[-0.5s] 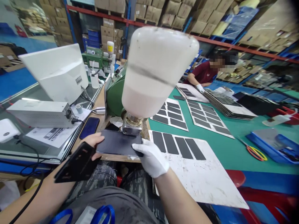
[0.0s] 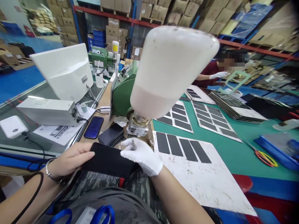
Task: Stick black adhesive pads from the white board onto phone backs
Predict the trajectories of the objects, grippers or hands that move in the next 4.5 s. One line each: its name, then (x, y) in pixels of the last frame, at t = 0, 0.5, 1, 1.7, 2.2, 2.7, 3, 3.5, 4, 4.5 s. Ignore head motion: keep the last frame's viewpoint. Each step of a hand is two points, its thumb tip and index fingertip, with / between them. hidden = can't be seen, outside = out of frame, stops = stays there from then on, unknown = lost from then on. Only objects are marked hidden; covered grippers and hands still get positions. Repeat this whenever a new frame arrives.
black rectangular panel: (108, 160) (133, 146) (96, 152) (146, 163) (109, 162) (148, 166) (165, 168) stops
black rectangular panel: (91, 164) (99, 165) (45, 183) (100, 160) (56, 174) (103, 170) (112, 167) (126, 167) (154, 150) (99, 142)
black rectangular panel: hidden hidden hidden hidden hidden hidden hidden (116, 159) (119, 177) (66, 187)
left hand: (96, 153)/(97, 162) (120, 139)/(119, 146) (83, 146)/(86, 152) (125, 140)/(138, 138) (88, 141)/(102, 141) (118, 145)/(119, 152) (122, 142)/(114, 153) (118, 134)/(112, 145) (145, 153)/(146, 151) (89, 148)/(86, 156)

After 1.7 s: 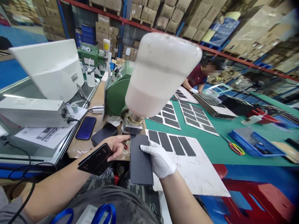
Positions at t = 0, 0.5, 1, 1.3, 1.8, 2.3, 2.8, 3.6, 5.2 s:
black rectangular panel: (141, 159) (107, 161) (143, 162) (158, 163) stops
black rectangular panel: (96, 160) (48, 177) (103, 170) (113, 167) (127, 164) (150, 146) (96, 141) (135, 161) (91, 143)
black rectangular panel: hidden hidden hidden hidden (111, 158) (116, 174) (61, 190) hidden (35, 185)
left hand: (121, 139)/(132, 137) (82, 142)/(97, 140) (113, 145)/(114, 151) (117, 141)/(109, 152) (113, 134)/(107, 144) (140, 150)/(141, 148) (84, 148)/(81, 157) unknown
right hand: (140, 146)/(136, 141) (109, 148)/(105, 140) unknown

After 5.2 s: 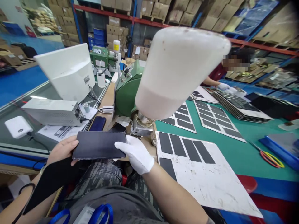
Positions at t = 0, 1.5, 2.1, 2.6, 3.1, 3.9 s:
black rectangular panel: (100, 145) (126, 161) (177, 170) (198, 190) (187, 175) (187, 175)
black rectangular panel: (50, 180) (78, 165) (105, 161) (119, 172) (144, 158) (137, 146)
left hand: (80, 142)/(82, 149) (109, 140)/(123, 137) (112, 140)/(117, 149) (133, 158)/(127, 160) (123, 141)/(126, 152) (125, 147)/(125, 152)
right hand: (115, 144)/(110, 140) (126, 148)/(122, 141) (171, 164)/(169, 158) (170, 164)/(167, 161) (156, 164)/(149, 160) (154, 147)/(155, 160)

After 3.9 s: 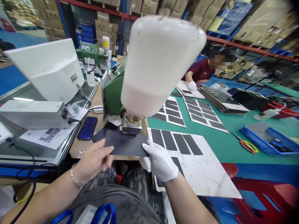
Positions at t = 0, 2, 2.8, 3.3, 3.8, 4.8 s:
black rectangular panel: (126, 144) (132, 162) (89, 141) (107, 165) (134, 160) (193, 166)
left hand: (113, 146)/(114, 151) (121, 173)/(121, 173) (81, 139)/(76, 147) (105, 160)/(105, 167) (120, 139)/(132, 139) (109, 144)/(113, 141)
right hand: (143, 143)/(144, 157) (141, 150)/(147, 150) (112, 140)/(108, 139) (115, 166)/(116, 156) (137, 148)/(134, 143) (188, 160)/(186, 149)

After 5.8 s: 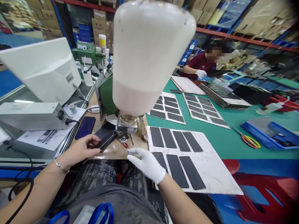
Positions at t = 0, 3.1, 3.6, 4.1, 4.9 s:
black rectangular panel: (107, 141) (93, 171) (146, 146) (81, 142) (132, 164)
black rectangular panel: hidden (72, 192) (110, 167) (25, 178) (94, 160)
left hand: (102, 149)/(101, 141) (100, 159)/(103, 161) (131, 142)/(128, 148) (68, 141)/(70, 146) (117, 140)/(129, 143)
right hand: (129, 155)/(128, 147) (102, 153)/(108, 150) (158, 145)/(156, 143) (104, 141)/(100, 137) (132, 155)/(129, 147)

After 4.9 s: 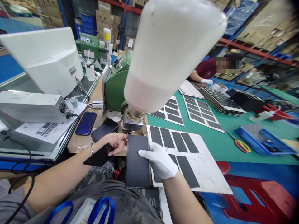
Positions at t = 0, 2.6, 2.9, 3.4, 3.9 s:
black rectangular panel: (138, 161) (204, 171) stops
black rectangular panel: (99, 156) (151, 145) (125, 140) (106, 145) (140, 158)
left hand: (123, 136)/(133, 140) (140, 145)/(140, 145) (113, 139)/(114, 137) (98, 150)/(97, 138) (143, 138)/(143, 142)
right hand: (138, 152)/(133, 144) (163, 146)/(169, 169) (140, 141)/(145, 161) (127, 153)/(115, 147) (149, 142)/(140, 136)

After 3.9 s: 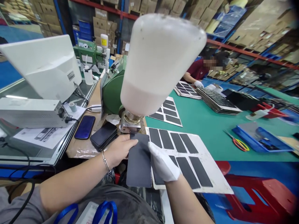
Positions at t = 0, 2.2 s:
black rectangular panel: (139, 161) (122, 170)
left hand: (141, 140)/(142, 144) (119, 152)/(121, 158)
right hand: (147, 144)/(138, 138) (121, 166)/(123, 162)

